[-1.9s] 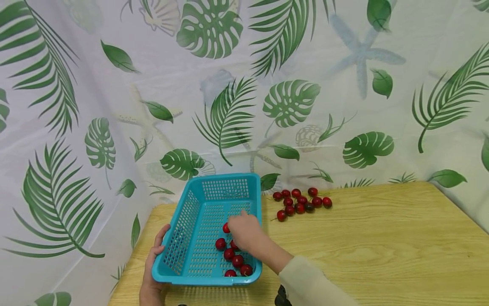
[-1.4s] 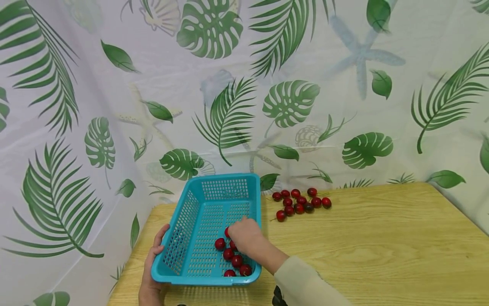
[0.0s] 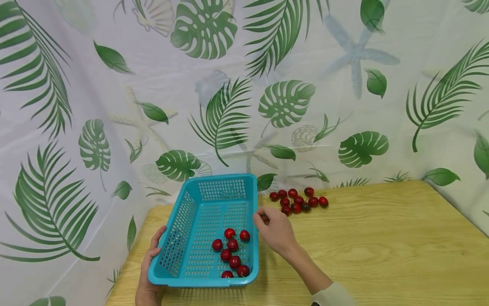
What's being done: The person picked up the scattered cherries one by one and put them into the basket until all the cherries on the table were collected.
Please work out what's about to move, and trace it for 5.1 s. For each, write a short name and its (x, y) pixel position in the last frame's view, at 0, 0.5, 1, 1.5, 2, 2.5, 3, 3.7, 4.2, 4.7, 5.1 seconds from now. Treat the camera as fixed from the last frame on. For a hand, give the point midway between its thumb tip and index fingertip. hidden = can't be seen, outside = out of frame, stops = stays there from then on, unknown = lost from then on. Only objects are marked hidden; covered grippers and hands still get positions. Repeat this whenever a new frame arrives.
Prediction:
right hand: (261, 212) (287, 212) (298, 212) (307, 213) (308, 213) stops

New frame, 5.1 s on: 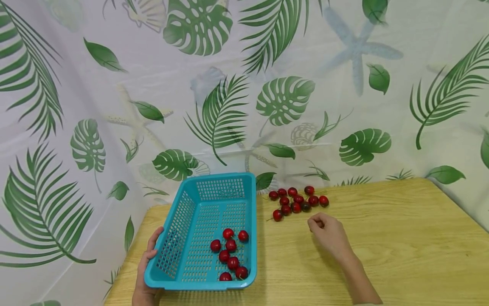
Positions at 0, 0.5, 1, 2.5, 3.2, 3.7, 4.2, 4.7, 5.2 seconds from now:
red cherry: (277, 215) (277, 215) (277, 215) hidden (271, 210) (261, 208) (246, 222) (242, 236) (243, 250)
right hand: (311, 216) (294, 219) (274, 218) (276, 211) (277, 196) (268, 192) (255, 201) (248, 214) (250, 224)

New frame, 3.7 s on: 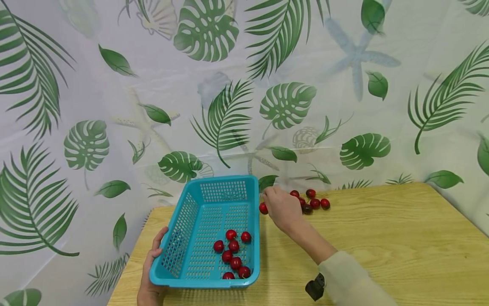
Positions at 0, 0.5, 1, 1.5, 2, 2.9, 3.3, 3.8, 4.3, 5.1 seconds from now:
red cherry: (264, 208) (249, 222) (245, 236) (246, 250) (244, 254) stops
right hand: (270, 193) (258, 202) (250, 215) (253, 225) (249, 227) (245, 225) (245, 218) (273, 199) (285, 207) (285, 211)

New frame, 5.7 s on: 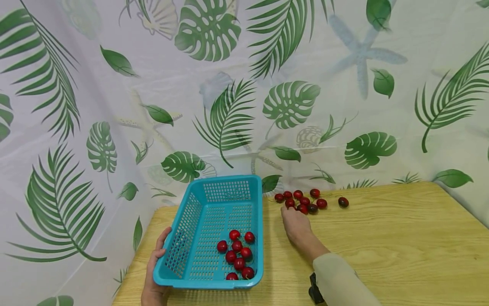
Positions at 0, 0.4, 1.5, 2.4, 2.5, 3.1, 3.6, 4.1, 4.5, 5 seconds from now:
red cherry: (290, 203) (290, 203) hidden (287, 201) (288, 199) (264, 198) (227, 233) (217, 267) (219, 263) (219, 263)
right hand: (291, 210) (291, 212) (295, 204) (296, 195) (297, 193) (277, 191) (238, 221) (234, 249) (239, 253) (241, 255)

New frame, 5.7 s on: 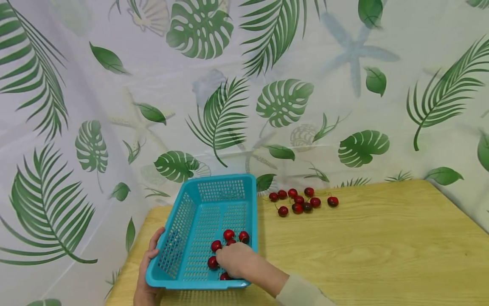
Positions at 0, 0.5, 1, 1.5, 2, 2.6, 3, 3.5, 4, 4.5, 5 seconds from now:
right hand: (235, 255) (234, 253) (231, 253) (230, 251) (230, 251) (226, 250) (229, 225) (279, 191) (323, 187) (329, 196) (331, 196)

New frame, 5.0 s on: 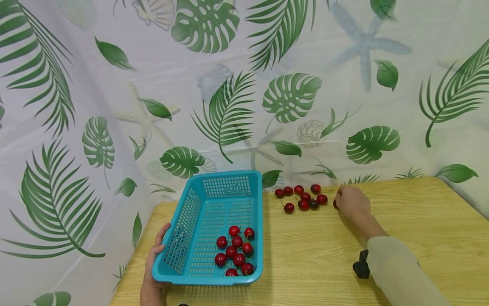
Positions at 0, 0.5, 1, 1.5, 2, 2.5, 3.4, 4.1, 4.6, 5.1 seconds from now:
dark red cherry: (337, 203) (337, 203) (335, 201) (305, 195) (255, 222) (226, 270) (218, 273) stops
right hand: (338, 193) (337, 190) (335, 187) (308, 183) (264, 207) (233, 250) (239, 260) (234, 252) stops

